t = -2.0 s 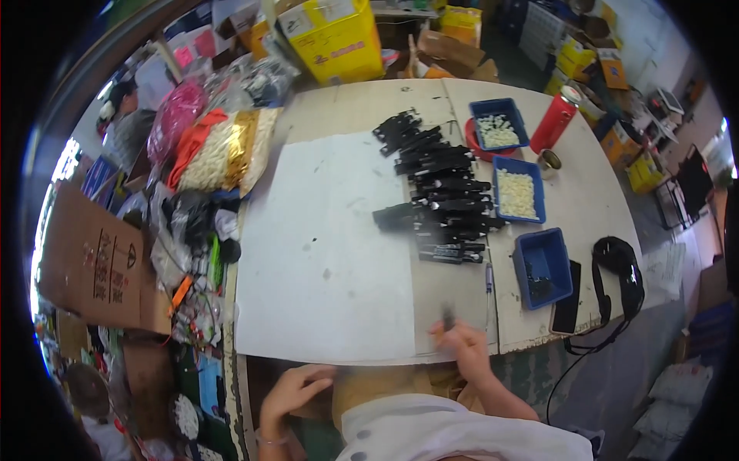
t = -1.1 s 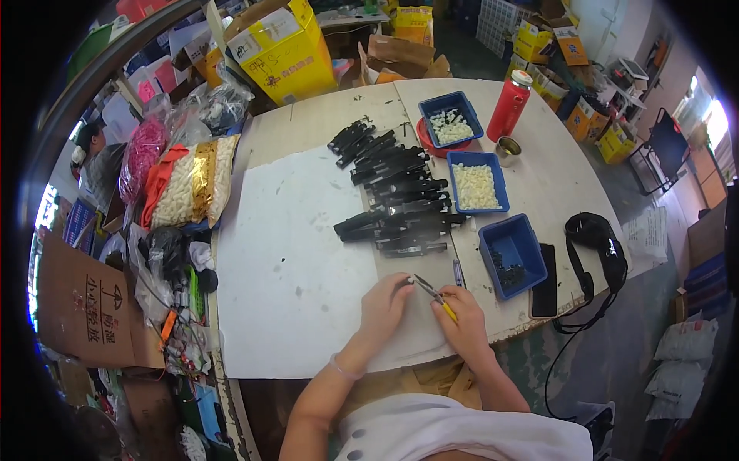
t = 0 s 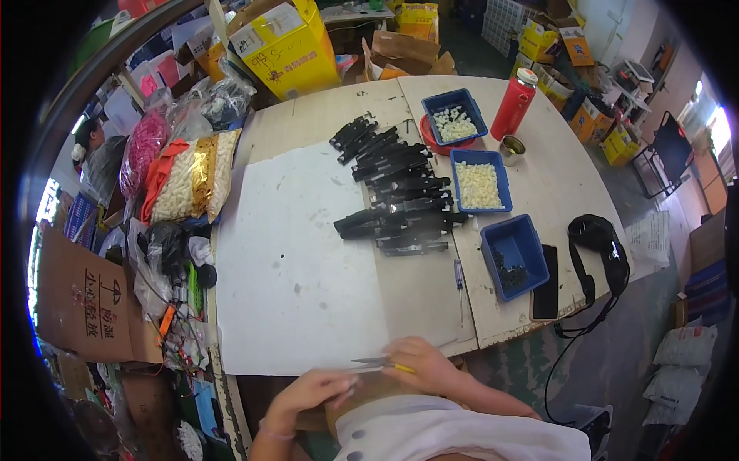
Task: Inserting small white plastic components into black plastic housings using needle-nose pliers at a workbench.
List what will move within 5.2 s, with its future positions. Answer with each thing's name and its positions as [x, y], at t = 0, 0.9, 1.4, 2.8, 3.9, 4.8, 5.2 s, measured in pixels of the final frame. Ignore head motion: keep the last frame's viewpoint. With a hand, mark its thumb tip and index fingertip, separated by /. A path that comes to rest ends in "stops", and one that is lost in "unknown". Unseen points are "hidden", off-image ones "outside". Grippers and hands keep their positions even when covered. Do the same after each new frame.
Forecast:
yellow-handled needle-nose pliers: [387, 363] [443, 297] [419, 300] [408, 341] [479, 301] [443, 324] [466, 320]
black plastic housing: hidden [354, 271] [382, 285] [349, 359] hidden hidden hidden
black plastic housing: [416, 249] [416, 249] [416, 249] [416, 249] [434, 272] hidden hidden
left hand: [347, 382]/[355, 387] [386, 255]/[385, 243] [390, 289]/[385, 277] [348, 359]/[354, 352] [436, 275]/[440, 259] [331, 398]/[336, 384] [426, 257]/[437, 239]
right hand: [391, 369]/[395, 361] [437, 305]/[440, 304] [413, 307]/[421, 304] [403, 346]/[403, 335] [472, 308]/[472, 307] [437, 332]/[434, 334] [455, 329]/[450, 330]

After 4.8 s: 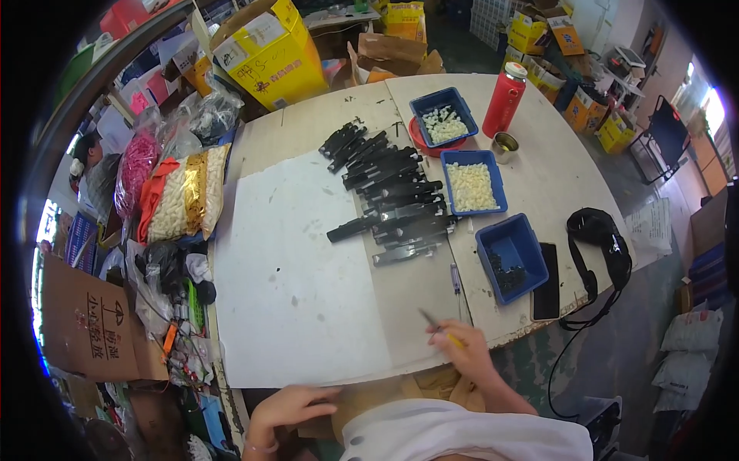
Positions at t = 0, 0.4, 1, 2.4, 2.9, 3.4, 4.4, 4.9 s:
yellow-handled needle-nose pliers: [442, 331] [464, 326] [441, 304] outside [515, 368] [448, 297] [427, 333] [463, 331]
black plastic housing: [403, 254] [397, 247] [410, 286] hidden hidden hidden hidden hidden
black plastic housing: hidden hidden [416, 241] [410, 241] [406, 240] [395, 271] hidden hidden
left hand: [333, 408]/[338, 393] [422, 263]/[433, 244] [413, 293]/[411, 275] [431, 261]/[440, 242] [436, 248]/[437, 233] [402, 276]/[399, 262] [324, 398]/[333, 389] [427, 224]/[431, 208]
right hand: [436, 339]/[433, 340] [453, 336]/[449, 337] [437, 311]/[441, 306] unknown

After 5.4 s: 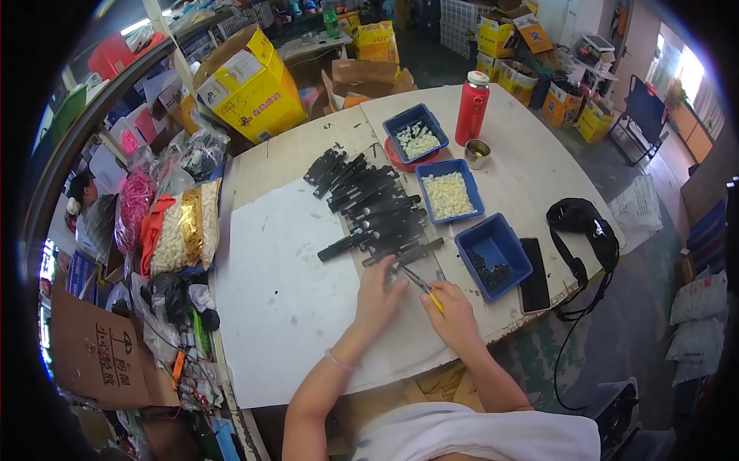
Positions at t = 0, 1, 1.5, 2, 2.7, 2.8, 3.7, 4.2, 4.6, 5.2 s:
yellow-handled needle-nose pliers: [428, 292] [383, 368] [637, 317] [654, 350] [426, 304] [425, 303] [438, 311] [450, 288] [427, 336] [426, 364]
black plastic housing: [390, 271] [356, 387] hidden hidden hidden hidden hidden hidden hidden hidden
black plastic housing: [420, 251] [420, 251] [420, 251] [414, 254] [391, 285] [390, 285] hidden hidden hidden hidden
black plastic housing: hidden hidden hidden hidden [390, 256] [390, 256] [390, 256] [416, 261] [399, 336] hidden
left hand: [402, 280]/[392, 258] [349, 392]/[358, 394] [361, 365]/[366, 346] [432, 247]/[431, 235] [399, 287]/[395, 274] [398, 288]/[392, 275] [371, 330]/[374, 310] [422, 267]/[417, 251] [395, 337]/[403, 340] [333, 425]/[326, 405]
right hand: [425, 299]/[430, 291] [386, 378]/[384, 368] [617, 321]/[593, 374] [660, 364]/[612, 425] [422, 312]/[421, 304] [420, 312]/[419, 304] [432, 318]/[429, 322] [447, 295]/[448, 291] [421, 342]/[428, 339] [420, 373]/[420, 363]

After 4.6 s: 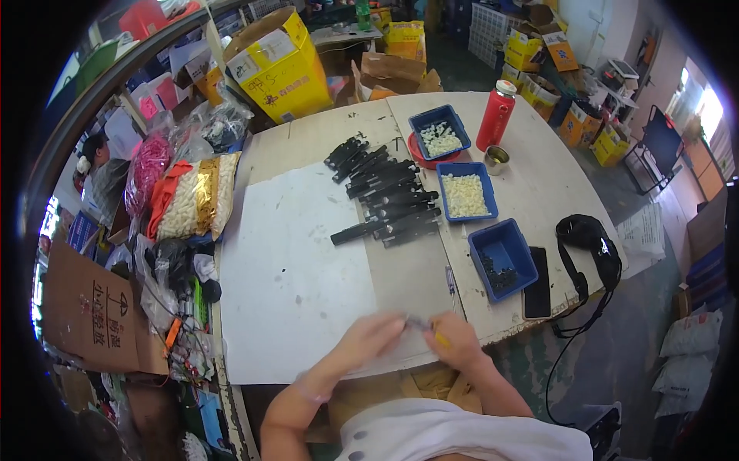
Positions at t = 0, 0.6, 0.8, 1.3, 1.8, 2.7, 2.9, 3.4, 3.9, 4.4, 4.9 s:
yellow-handled needle-nose pliers: [430, 330] [425, 357] [433, 347] [428, 338] [411, 312] [407, 314] [394, 357] [415, 332] [436, 318] [430, 284] [406, 314]
black plastic housing: [353, 234] [353, 234] [353, 234] [358, 234] [355, 243] [371, 306] [353, 360] hidden hidden hidden hidden
black plastic housing: hidden hidden hidden hidden [411, 243] [411, 243] [411, 243] [411, 243] [411, 249] [396, 263] [379, 302]
left hand: [400, 325]/[406, 330] [323, 410]/[318, 390] [332, 363]/[338, 343] [374, 229]/[378, 219] [356, 246]/[352, 229] [376, 313]/[373, 305] [358, 367]/[363, 359] [335, 395]/[345, 382] [428, 250]/[426, 238] [402, 269]/[399, 253] [372, 303]/[377, 309]
right hand: [423, 335]/[431, 332] [419, 365]/[420, 356] [424, 357]/[428, 352] [420, 347]/[422, 340] [406, 323]/[407, 312] [404, 320]/[412, 314] [392, 364]/[397, 355] [409, 341]/[408, 337] [428, 323]/[425, 332] [425, 291]/[429, 286] [401, 319]/[408, 314]

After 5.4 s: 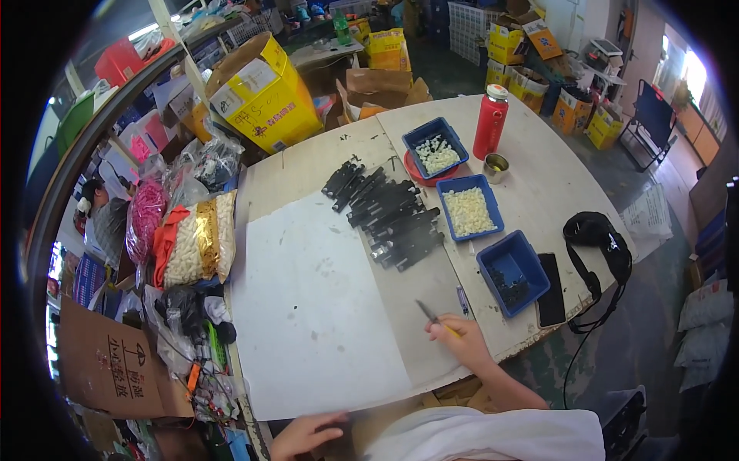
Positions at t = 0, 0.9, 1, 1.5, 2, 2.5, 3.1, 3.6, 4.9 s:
yellow-handled needle-nose pliers: [438, 322] [443, 318] [440, 316] [447, 310] [429, 369] [476, 318] [462, 309] [410, 386] [404, 399]
black plastic housing: hidden [417, 292] [418, 295] [417, 290] [401, 369] hidden hidden hidden hidden
black plastic housing: hidden [429, 300] [433, 301] [434, 304] [434, 304] [434, 304] [434, 295] [380, 396] hidden
black plastic housing: hidden [370, 275] [366, 287] [365, 293] [365, 293] [365, 293] [365, 293] [365, 293] [376, 404]
left hand: [341, 431]/[344, 413] [411, 284]/[410, 272] [410, 289]/[405, 278] [417, 301]/[415, 282] [394, 373]/[403, 378] [401, 372]/[407, 352] [444, 299]/[440, 283] [371, 406]/[382, 412] [371, 408]/[382, 410]
right hand: [431, 333]/[431, 340] [441, 327]/[440, 338] [439, 324]/[437, 334] [446, 317]/[446, 314] [424, 375]/[428, 366] [470, 325]/[465, 334] [459, 318]/[462, 309] [407, 392]/[411, 383] [398, 407]/[402, 397]

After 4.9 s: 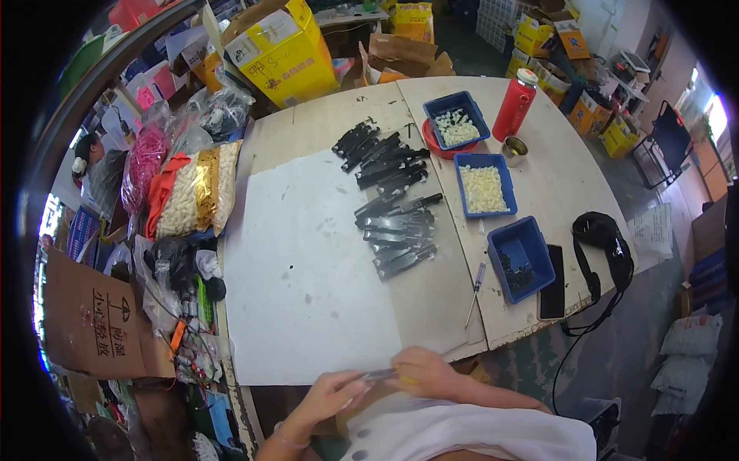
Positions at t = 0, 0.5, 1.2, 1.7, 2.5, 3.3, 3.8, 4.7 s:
yellow-handled needle-nose pliers: [396, 375] [449, 320] [453, 298] [404, 368] [463, 294] [405, 364] [438, 323] [421, 355]
black plastic housing: [408, 262] [408, 262] [426, 282] [376, 378] hidden hidden hidden hidden
black plastic housing: hidden hidden [402, 251] [402, 251] [411, 235] [377, 368] hidden hidden
black plastic housing: hidden hidden hidden hidden hidden [403, 253] [403, 253] [395, 354]
left hand: [362, 381]/[373, 384] [405, 317]/[408, 300] [432, 288]/[428, 271] [363, 389]/[371, 393] [416, 243]/[413, 228] [365, 376]/[377, 379] [400, 300]/[406, 280] [387, 356]/[395, 366]
right hand: [389, 383]/[395, 372] [439, 327]/[440, 326] [449, 306]/[453, 299] [400, 380]/[403, 367] [456, 304]/[460, 298] [400, 373]/[404, 362] [433, 329]/[431, 329] [416, 362]/[421, 353]

